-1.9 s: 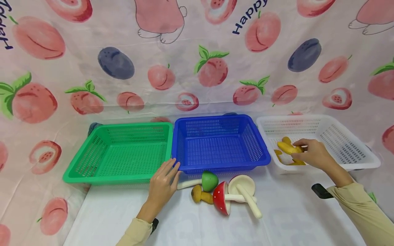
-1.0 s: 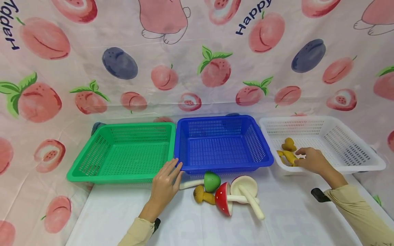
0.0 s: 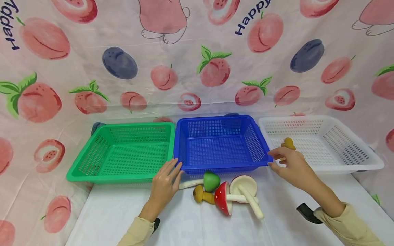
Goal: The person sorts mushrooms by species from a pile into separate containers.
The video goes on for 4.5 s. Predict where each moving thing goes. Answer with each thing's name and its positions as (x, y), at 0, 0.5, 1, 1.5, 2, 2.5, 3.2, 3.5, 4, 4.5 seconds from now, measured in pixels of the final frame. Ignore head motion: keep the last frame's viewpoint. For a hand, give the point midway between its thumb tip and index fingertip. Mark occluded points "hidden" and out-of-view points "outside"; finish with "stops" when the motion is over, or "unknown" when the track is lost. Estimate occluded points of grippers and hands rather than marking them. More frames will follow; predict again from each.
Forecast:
brown-capped yellow toy mushroom: (203, 195) (203, 195) (203, 195) (203, 195) (203, 195) (199, 194) (197, 197) (196, 196) (198, 200) (215, 186)
right hand: (269, 160) (252, 169) (237, 180) (218, 192) (204, 199) (204, 202) (203, 201) (200, 200) (199, 198) (214, 186)

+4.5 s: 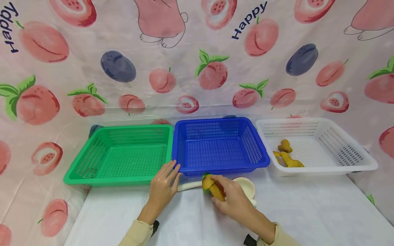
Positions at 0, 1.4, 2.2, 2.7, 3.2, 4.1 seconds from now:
brown-capped yellow toy mushroom: (214, 188) (274, 157) (292, 150) (297, 149) (303, 153) (304, 161)
right hand: (212, 187) (272, 158) (291, 150) (296, 150) (302, 154) (299, 155)

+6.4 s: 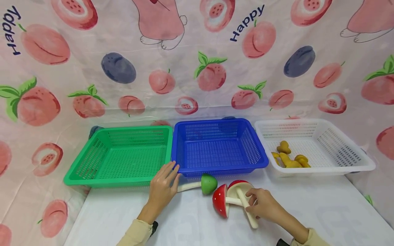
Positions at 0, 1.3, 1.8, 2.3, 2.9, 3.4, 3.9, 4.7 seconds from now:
flat red-capped toy mushroom: (244, 200) (251, 168) (247, 154) (247, 148) (244, 143) (240, 148) stops
right hand: (246, 203) (254, 173) (251, 159) (250, 151) (245, 145) (242, 151) (241, 155) (243, 155)

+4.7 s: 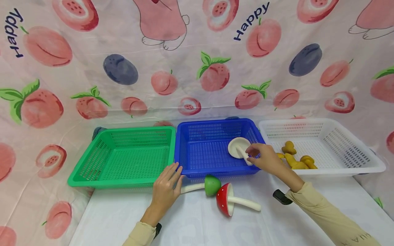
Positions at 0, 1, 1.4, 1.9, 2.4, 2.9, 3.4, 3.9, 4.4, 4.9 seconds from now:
domed red spotted toy mushroom: (231, 200) (231, 200) (231, 200) (231, 200) (232, 199) (232, 200) (232, 197) (233, 188) (235, 174) (232, 159)
right hand: (248, 156) (247, 177) (243, 186) (241, 195) (240, 201) (240, 202) (241, 199) (242, 191) (243, 178) (239, 164)

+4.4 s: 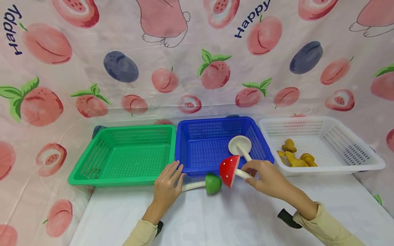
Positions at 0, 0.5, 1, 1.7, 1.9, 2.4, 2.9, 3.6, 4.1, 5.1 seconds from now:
domed red spotted toy mushroom: (236, 172) (233, 157) (229, 148) (225, 143) (224, 142) (222, 144) (220, 150) stops
left hand: (184, 169) (184, 169) (184, 169) (185, 169) (185, 169) (184, 169) (183, 169) (186, 183) (192, 187) (191, 189)
right hand: (244, 176) (240, 162) (236, 154) (229, 147) (227, 146) (224, 148) (225, 155) (246, 156) (267, 156) unknown

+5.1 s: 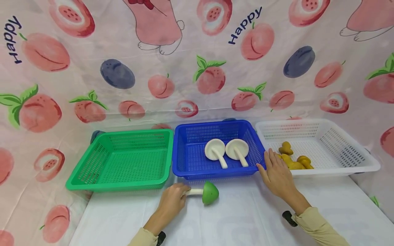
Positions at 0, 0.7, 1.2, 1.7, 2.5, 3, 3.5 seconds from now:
green-capped toy mushroom: (202, 192) (192, 182) (178, 169) (166, 158) (158, 149) (157, 149) hidden
left hand: (187, 192) (179, 190) (168, 178) (159, 171) (156, 164) (156, 163) unknown

